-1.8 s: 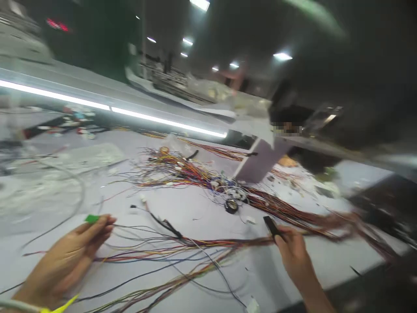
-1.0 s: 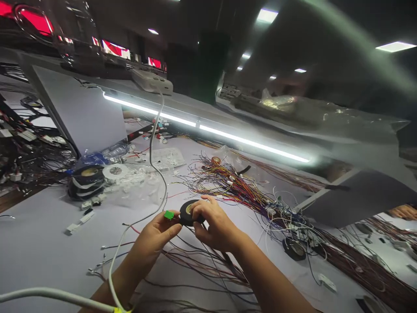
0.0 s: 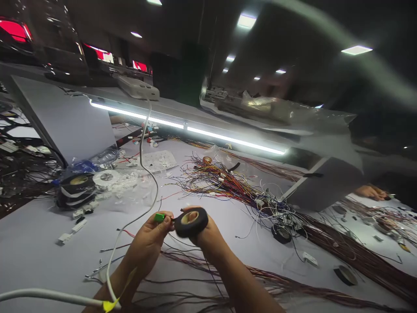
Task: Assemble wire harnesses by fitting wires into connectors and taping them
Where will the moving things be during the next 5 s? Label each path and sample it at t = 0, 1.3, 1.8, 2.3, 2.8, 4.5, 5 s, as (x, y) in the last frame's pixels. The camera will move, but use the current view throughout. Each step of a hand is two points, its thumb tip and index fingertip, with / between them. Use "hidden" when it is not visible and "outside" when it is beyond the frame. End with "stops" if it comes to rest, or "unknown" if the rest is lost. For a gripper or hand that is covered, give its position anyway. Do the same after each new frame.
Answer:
black tape roll: (191, 222) (173, 252) (178, 261) (180, 253) (216, 225) (230, 225) (222, 244)
wire harness with green connector: (202, 265) (236, 275) (230, 279) (229, 282) (223, 279) (231, 261) (239, 274)
left hand: (163, 221)/(162, 222) (169, 218)/(165, 215) (182, 225)/(180, 222) (179, 217)/(185, 214) (172, 213)/(180, 213) unknown
right hand: (175, 223)/(171, 217) (169, 256)/(170, 220) (190, 250)/(191, 220) (198, 248)/(197, 221) (205, 232)/(207, 226) (223, 225)/(218, 215) (222, 250)/(224, 234)

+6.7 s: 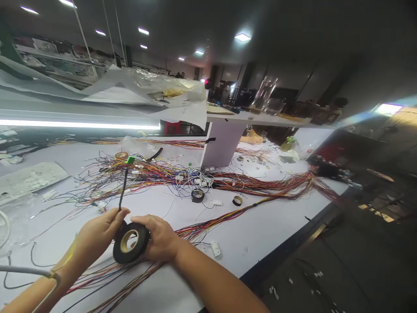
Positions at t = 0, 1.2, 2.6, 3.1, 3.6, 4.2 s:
black tape roll: (130, 243) (132, 244) (157, 214) (151, 210) (145, 205) (167, 194)
wire harness with green connector: (147, 259) (153, 253) (158, 234) (156, 234) (149, 242) (146, 248)
right hand: (122, 254)/(121, 226) (132, 247)/(121, 235) (157, 224)/(147, 218) (133, 227)/(132, 227) (119, 248)/(108, 251) (129, 243)/(126, 240)

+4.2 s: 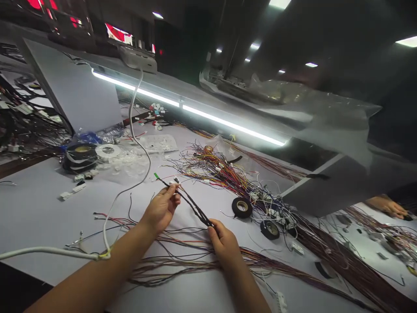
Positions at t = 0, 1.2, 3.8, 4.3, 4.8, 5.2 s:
left hand: (168, 192)/(167, 192) (150, 309)/(166, 268) outside/(138, 297) (83, 295)/(101, 281) (72, 243)/(85, 218) (90, 248)/(93, 247)
right hand: (202, 231)/(198, 224) (177, 275)/(175, 246) unknown

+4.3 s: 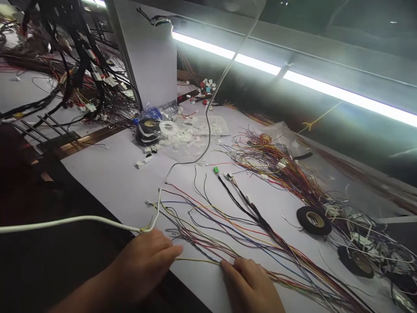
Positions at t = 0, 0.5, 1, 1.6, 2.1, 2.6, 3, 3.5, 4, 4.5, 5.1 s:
wire harness with green connector: (251, 243) (250, 242) (253, 240) (237, 236) (240, 236) (234, 236) (242, 237) (272, 243) (291, 251) (277, 247) (284, 254)
left hand: (161, 263)/(177, 259) (147, 211)/(154, 190) (156, 217)/(157, 216) unknown
right hand: (225, 279)/(214, 266) (222, 282)/(211, 271) (224, 272)/(213, 261) (214, 215)/(206, 208) (195, 195)/(190, 182) (199, 196)/(201, 176) (224, 198)/(213, 186) (414, 180)/(415, 191) outside outside outside

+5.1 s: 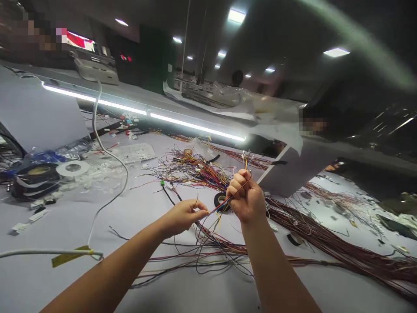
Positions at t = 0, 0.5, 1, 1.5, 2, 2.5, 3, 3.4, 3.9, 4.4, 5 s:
wire harness with green connector: (214, 239) (218, 246) (205, 237) (151, 234) (140, 233) (130, 236) (139, 226) (141, 232) (174, 226) (172, 226) (167, 222)
small white connector: (44, 214) (44, 214) (44, 214) (44, 214) (44, 214) (44, 214) (44, 214) (51, 219) hidden hidden hidden
left hand: (200, 216)/(198, 219) (192, 228)/(194, 220) (115, 208)/(105, 190) (100, 188)/(119, 182) (89, 200)/(94, 196) (86, 199)/(87, 195) (72, 200)/(78, 194) (16, 241)/(35, 228) unknown
right hand: (236, 174)/(239, 180) (248, 179)/(254, 184) (228, 175)/(229, 179) (116, 194)/(113, 203) (107, 207)/(103, 211) (105, 222)/(91, 212) (89, 206)/(88, 213) (130, 190)/(134, 196) (176, 190)/(178, 193) (175, 194)/(175, 196) (173, 197)/(174, 199)

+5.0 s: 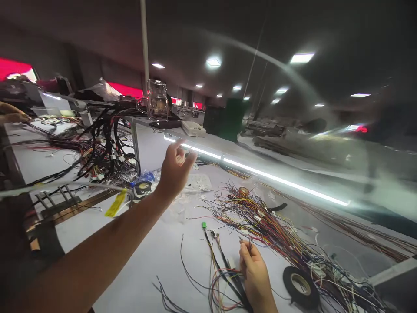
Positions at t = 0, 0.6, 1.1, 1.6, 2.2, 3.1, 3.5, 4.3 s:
wire harness with green connector: (223, 278) (216, 261) hidden hidden (214, 276) (219, 288) (221, 289) (221, 293)
left hand: (185, 156)/(177, 144) (200, 143)/(194, 143) (162, 136)/(167, 131) (211, 230)/(217, 225) (212, 239)/(213, 245) (210, 242)/(214, 239) stops

